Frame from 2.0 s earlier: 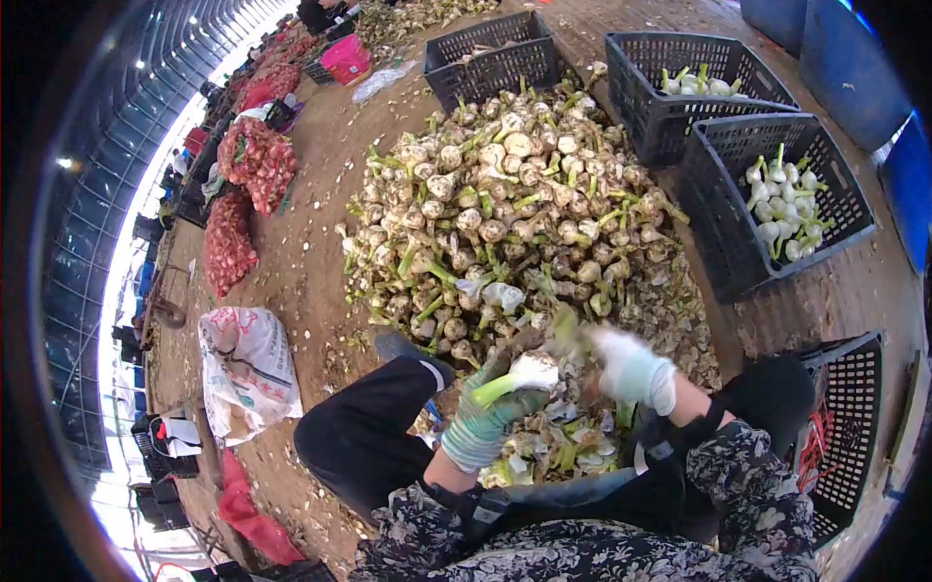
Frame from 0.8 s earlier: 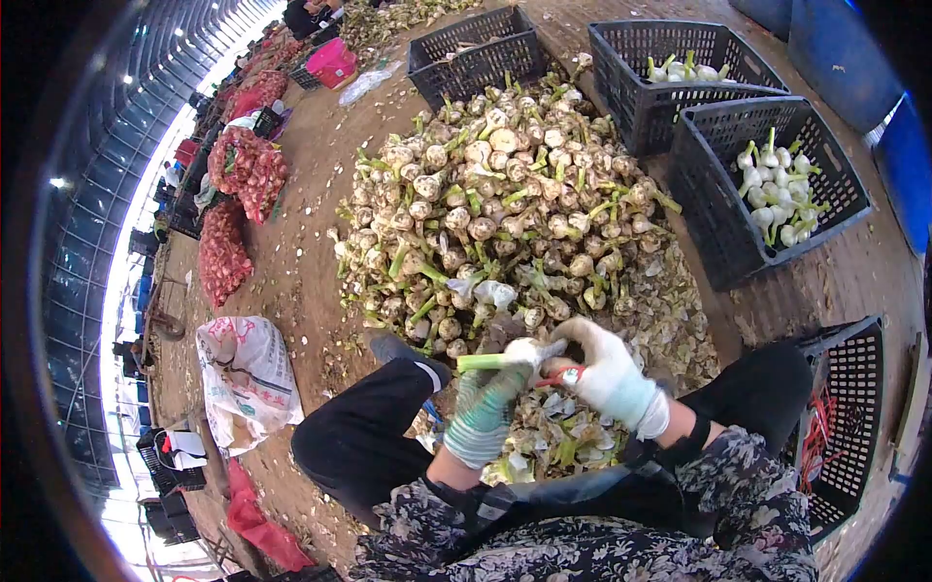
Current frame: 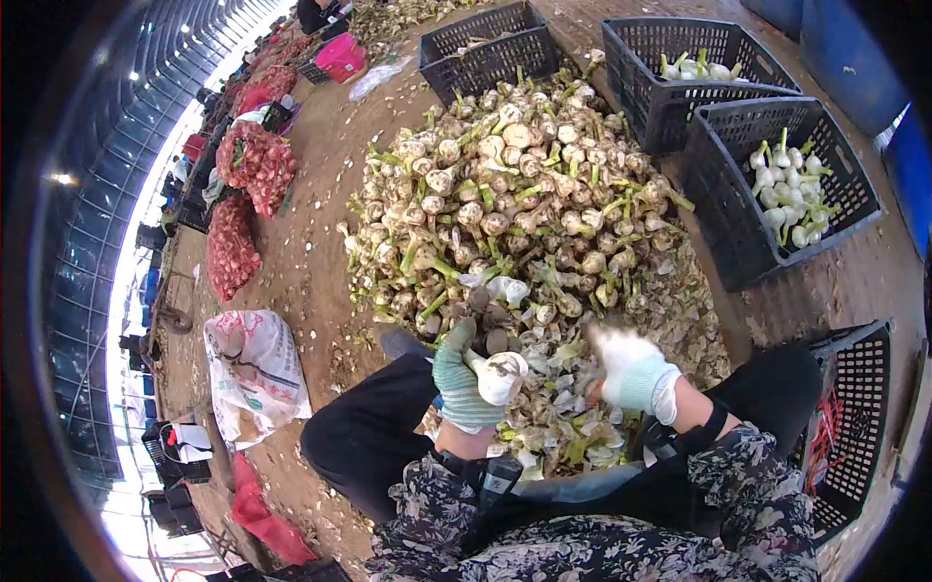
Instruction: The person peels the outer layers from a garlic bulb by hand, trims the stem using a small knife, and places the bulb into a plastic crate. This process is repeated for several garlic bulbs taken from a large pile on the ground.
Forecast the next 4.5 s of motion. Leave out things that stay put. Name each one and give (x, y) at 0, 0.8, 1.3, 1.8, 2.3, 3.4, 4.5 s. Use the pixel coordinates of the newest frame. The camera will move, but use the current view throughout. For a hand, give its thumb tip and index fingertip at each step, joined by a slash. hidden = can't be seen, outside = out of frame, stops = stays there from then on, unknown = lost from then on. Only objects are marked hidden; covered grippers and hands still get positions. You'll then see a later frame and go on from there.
small orange-red knife: (596, 390) (569, 381) (565, 388) (586, 345) (595, 335) (561, 321) (571, 376)
garlic bulb with green stem: (499, 377) (528, 391) (527, 385) (520, 377) (521, 375) (554, 406) (564, 385)
left hand: (468, 329)/(480, 298) (521, 351)/(515, 305) (512, 343)/(502, 301) (501, 342)/(491, 306) (491, 331)/(500, 314) (536, 352)/(548, 336) (511, 319)/(519, 323)
right hand: (588, 382)/(586, 344) (578, 389)/(543, 367) (552, 385)/(532, 367) (577, 349)/(559, 340) (585, 332)/(579, 308) (558, 321)/(549, 321) (566, 372)/(561, 353)

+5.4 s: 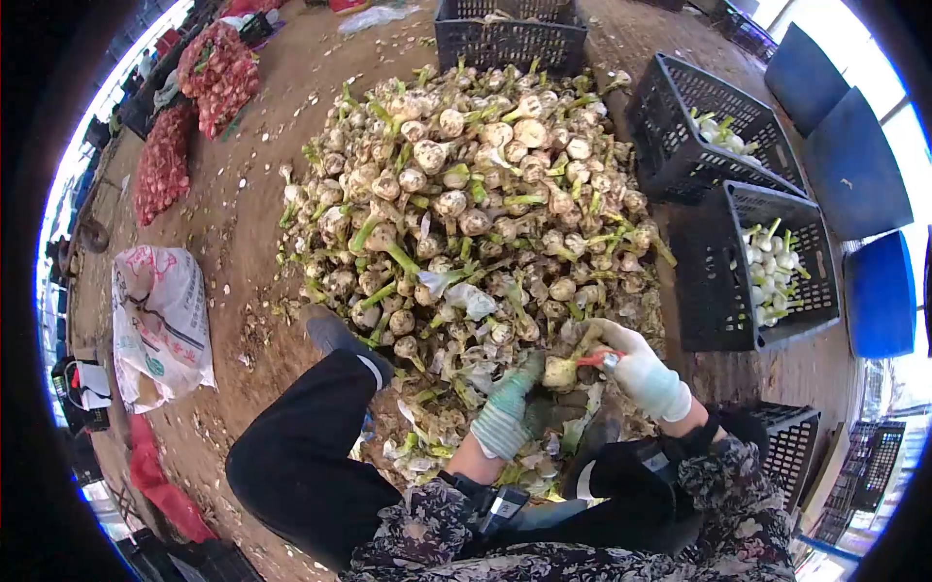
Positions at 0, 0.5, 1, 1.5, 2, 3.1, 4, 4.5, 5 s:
small orange-red knife: (599, 359) (612, 402) (626, 411) (604, 425) (610, 425) (606, 434) (603, 428) (600, 433) (627, 403)
garlic bulb with green stem: (559, 372) (585, 398) (588, 404) (564, 400) (552, 408) (564, 419) (565, 417) (568, 419) (573, 424)
left hand: (533, 355)/(567, 360) (606, 424)/(572, 370) (598, 421)/(572, 377) (566, 396)/(562, 368) (578, 415)/(555, 376) (575, 443)/(560, 388) (581, 438)/(567, 392) (580, 434)/(563, 390) (577, 443)/(581, 407)
right hand: (589, 361)/(576, 333) (608, 390)/(606, 371) (615, 409)/(612, 386) (600, 414)/(603, 381) (598, 414)/(593, 393) (602, 422)/(594, 404) (592, 422)/(592, 400) (600, 419)/(600, 402) (612, 410)/(605, 378)

